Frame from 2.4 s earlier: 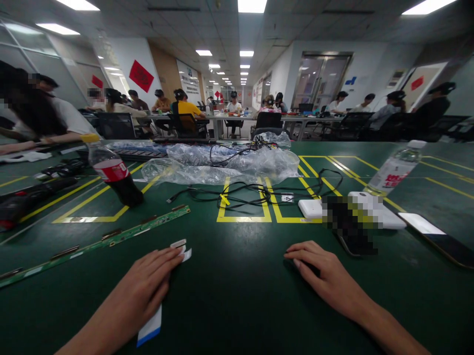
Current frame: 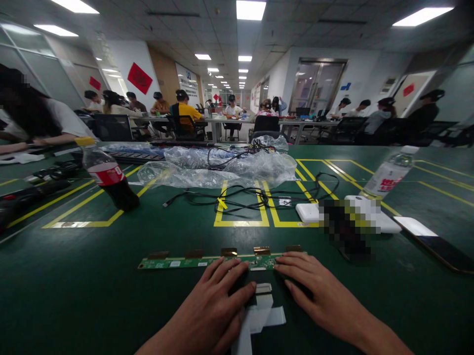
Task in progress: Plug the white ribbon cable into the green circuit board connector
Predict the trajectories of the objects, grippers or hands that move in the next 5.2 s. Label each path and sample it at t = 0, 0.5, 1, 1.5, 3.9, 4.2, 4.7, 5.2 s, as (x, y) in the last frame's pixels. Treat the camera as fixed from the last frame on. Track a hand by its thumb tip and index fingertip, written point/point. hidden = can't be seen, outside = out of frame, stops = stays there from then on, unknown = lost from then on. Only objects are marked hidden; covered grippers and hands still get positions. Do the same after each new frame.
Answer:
white ribbon cable: (253, 318) (249, 304) (248, 302) (249, 303) hidden (138, 277) (143, 282) (202, 311)
long green circuit board: (222, 262) (224, 261) (224, 261) (225, 262) hidden (107, 251) (109, 253) (105, 254)
left hand: (232, 309)/(258, 287) (236, 303)/(256, 274) (232, 304)/(256, 278) (233, 305)/(256, 278) unknown
right hand: (287, 283)/(270, 265) (286, 300)/(264, 276) (285, 299)/(265, 277) (288, 298)/(263, 275) (288, 285)/(274, 266) stops

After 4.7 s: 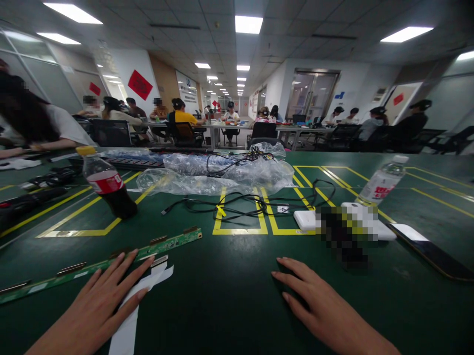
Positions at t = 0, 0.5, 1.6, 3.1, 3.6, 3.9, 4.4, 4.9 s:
white ribbon cable: (139, 294) (200, 324) (243, 330) (243, 316) stops
long green circuit board: (105, 264) (102, 266) hidden (219, 272) stops
left hand: (137, 291)/(144, 261) (192, 322)/(213, 294) unknown
right hand: (287, 297)/(272, 275) (286, 298)/(271, 276) (286, 296)/(272, 276) (285, 310)/(262, 285) (284, 313)/(259, 285) (285, 317)/(260, 288) (283, 316)/(261, 288) (278, 318)/(259, 286)

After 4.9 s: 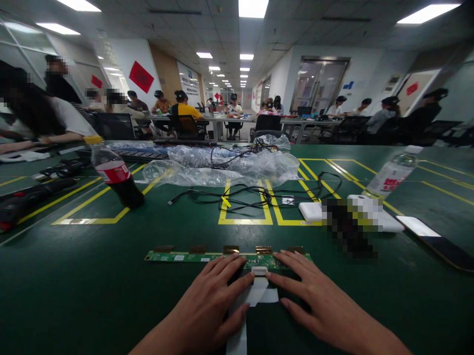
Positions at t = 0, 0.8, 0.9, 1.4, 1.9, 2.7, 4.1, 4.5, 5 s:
white ribbon cable: (250, 298) (144, 274) (131, 273) (130, 269) (139, 268) (192, 272) (228, 305) (245, 314) (249, 305)
long green circuit board: (227, 257) (142, 237) (129, 237) (127, 235) (124, 236) (118, 239) (215, 260) (224, 260) (228, 257)
left hand: (240, 305)/(256, 277) (169, 245)/(168, 234) (157, 242)/(158, 233) (143, 246)/(153, 234) (147, 249)/(150, 229) (198, 287)/(221, 271) (213, 276)/(225, 252) (235, 304)/(254, 281) (242, 314)/(259, 281)
right hand: (285, 302)/(265, 272) (298, 272)/(282, 264) (298, 272)/(282, 264) (296, 271)/(280, 262) (295, 271)/(280, 264) (290, 264)/(278, 262) (280, 254)/(268, 247) (272, 281)/(254, 268) (274, 282)/(257, 265)

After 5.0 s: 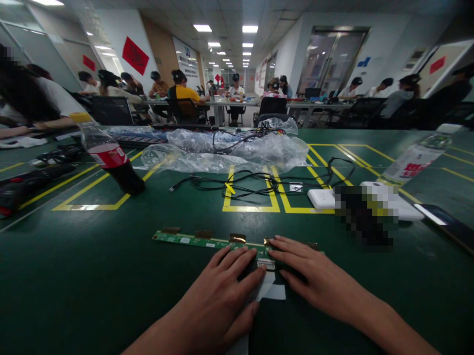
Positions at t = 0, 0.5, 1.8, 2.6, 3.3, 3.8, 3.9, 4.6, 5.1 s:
white ribbon cable: (258, 294) (258, 292) (257, 290) (239, 282) (181, 266) (144, 256) (143, 256) (149, 241) (152, 241)
long green circuit board: (236, 248) (233, 249) (233, 250) (225, 243) (162, 232) (128, 226) (127, 225) (121, 223) (113, 224)
left hand: (251, 305)/(269, 271) (251, 297)/(268, 270) (243, 296)/(264, 272) (230, 266)/(238, 248) unknown
right hand: (285, 272)/(266, 255) (278, 269)/(265, 253) (280, 262)/(266, 252) (285, 257)/(271, 250) stops

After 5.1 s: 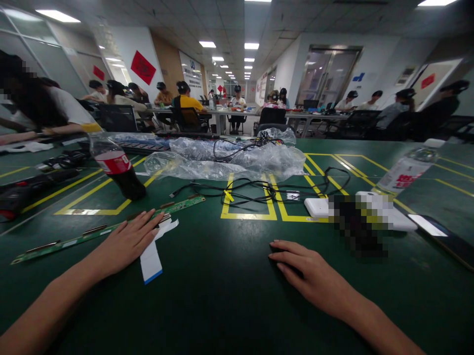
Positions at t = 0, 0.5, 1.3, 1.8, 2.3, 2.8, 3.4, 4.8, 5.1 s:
white ribbon cable: (150, 247) (155, 249) (252, 304) (249, 308) (249, 308) (249, 308) (251, 309) (249, 297) (250, 290)
long green circuit board: (115, 229) (115, 228) (115, 228) (115, 228) (157, 238) (214, 253) (218, 252) (223, 242) (227, 237)
left hand: (153, 230)/(159, 213) (163, 245)/(164, 234) (236, 340)/(263, 315) (180, 242)/(182, 221) unknown
right hand: (282, 267)/(268, 259) (282, 267)/(268, 258) (280, 266)/(267, 258) (281, 270)/(267, 258) (282, 270)/(267, 258) (284, 262)/(269, 253) (283, 278)/(261, 264) (282, 270)/(263, 258) (284, 273)/(261, 257)

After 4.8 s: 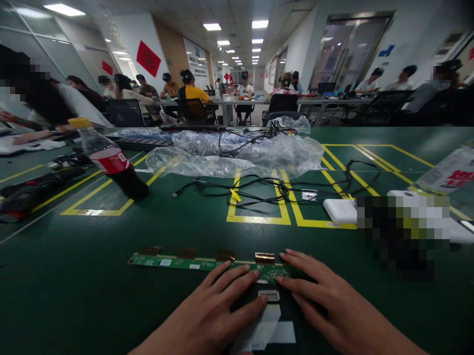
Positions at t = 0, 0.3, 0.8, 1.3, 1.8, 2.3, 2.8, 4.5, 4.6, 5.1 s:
white ribbon cable: (259, 330) (260, 320) (251, 315) (254, 316) (254, 321) (248, 326) (247, 325) (116, 256) (116, 257) (183, 311)
long green circuit board: (226, 267) (231, 258) (220, 258) (232, 253) (231, 267) (224, 300) (222, 314) (90, 231) (92, 229) (79, 236)
left hand: (251, 353)/(269, 302) (247, 335)/(264, 292) (238, 331)/(261, 287) (245, 328)/(262, 288) (236, 330)/(264, 295) (236, 338)/(263, 304) (238, 342)/(263, 303) (131, 228)/(140, 217) (127, 229)/(138, 219) (187, 286)/(209, 261)
right hand: (299, 296)/(275, 278) (303, 301)/(274, 279) (296, 307)/(263, 286) (301, 309)/(267, 286) (302, 314)/(270, 287) (302, 322)/(271, 299) (301, 327)/(270, 299) (305, 298)/(284, 285) stops

